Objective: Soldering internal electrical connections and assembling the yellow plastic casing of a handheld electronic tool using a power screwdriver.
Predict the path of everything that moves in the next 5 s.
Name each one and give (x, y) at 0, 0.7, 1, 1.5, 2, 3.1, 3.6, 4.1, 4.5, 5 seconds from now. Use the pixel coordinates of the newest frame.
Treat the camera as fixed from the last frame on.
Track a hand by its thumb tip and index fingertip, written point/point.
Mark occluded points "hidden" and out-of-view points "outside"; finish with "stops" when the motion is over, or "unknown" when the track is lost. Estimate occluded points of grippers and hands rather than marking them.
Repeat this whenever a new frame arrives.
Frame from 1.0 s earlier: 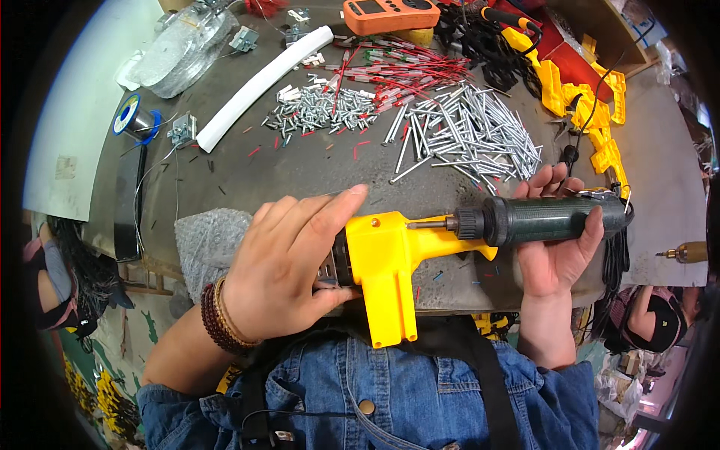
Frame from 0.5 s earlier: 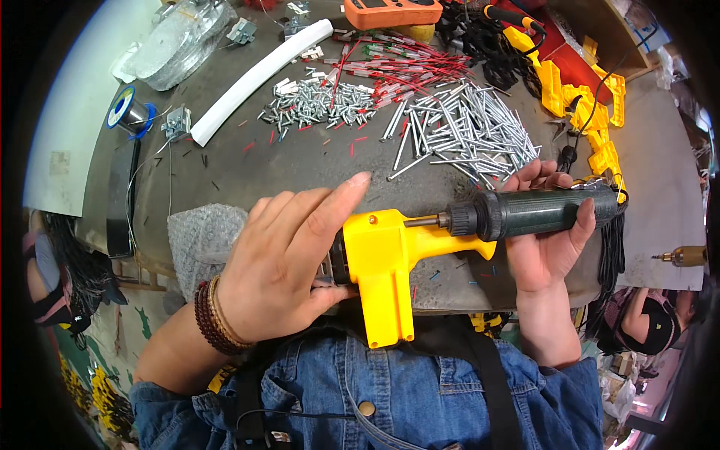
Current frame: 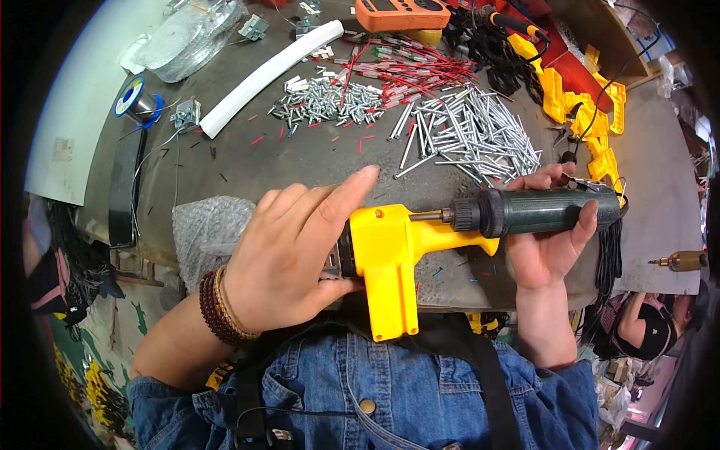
yellow handheld tool with bubble-wrapped head: (380, 244) (381, 241) (387, 240) (400, 228) (385, 238) (385, 220) (386, 220) (396, 224) (372, 220) (381, 212)
dark green power screwdriver: (537, 210) (527, 254) (580, 256) (531, 120) (667, 291) (539, 258) (539, 255) (557, 220) (561, 213) (627, 210)
left hand: (334, 284)/(361, 169) (333, 276)/(365, 177) (337, 276)/(359, 201) (347, 259)/(342, 213) (320, 290)/(308, 213) (351, 266)/(355, 196) (357, 264)/(353, 197) (362, 266)/(360, 201) (341, 263)/(350, 197) (347, 260)/(348, 197)
right hand: (600, 207)/(575, 176) (587, 267)/(573, 234) (635, 316)/(645, 245) (472, 362)/(338, 91) (664, 389)/(651, 357) (583, 264)/(580, 239) (586, 270)/(580, 238) (593, 217)/(586, 195) (583, 202)/(575, 183) (625, 185)/(645, 173)

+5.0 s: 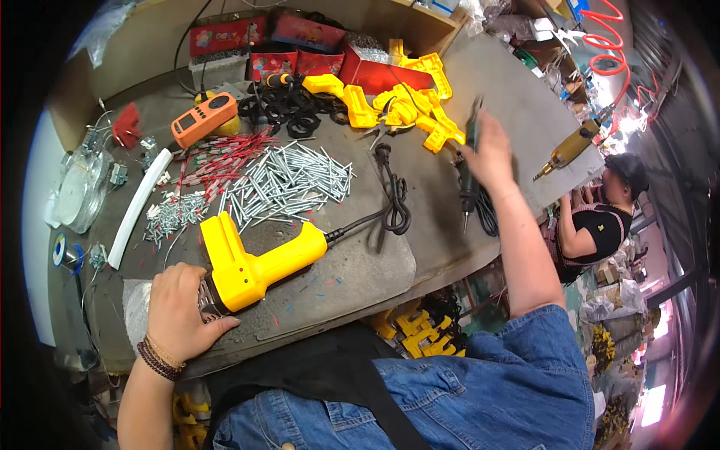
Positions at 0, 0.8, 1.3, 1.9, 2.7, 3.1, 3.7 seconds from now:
yellow handheld tool with bubble-wrapped head: (240, 279) (151, 244) (139, 247) stops
dark green power screwdriver: (470, 157) (452, 165) stops
bubble-wrapped metal heating head: (83, 186) (83, 186) (88, 180) (107, 153) (228, 297) stops
black power cord with plug: (393, 202) (183, 92) (182, 85) (189, 77) (172, 85) stops
left hand: (229, 322)/(203, 277) (167, 290)/(133, 280) (99, 172)/(83, 154) (125, 182)/(115, 129) (163, 326)/(115, 287) (167, 315)/(116, 277) (170, 315)/(117, 277)
right hand: (457, 139)/(471, 115) (219, 90)/(225, 84) (219, 95)/(223, 87) (214, 100)/(222, 88) (209, 99)/(217, 86) (211, 96)/(220, 85) (214, 94)/(223, 84)

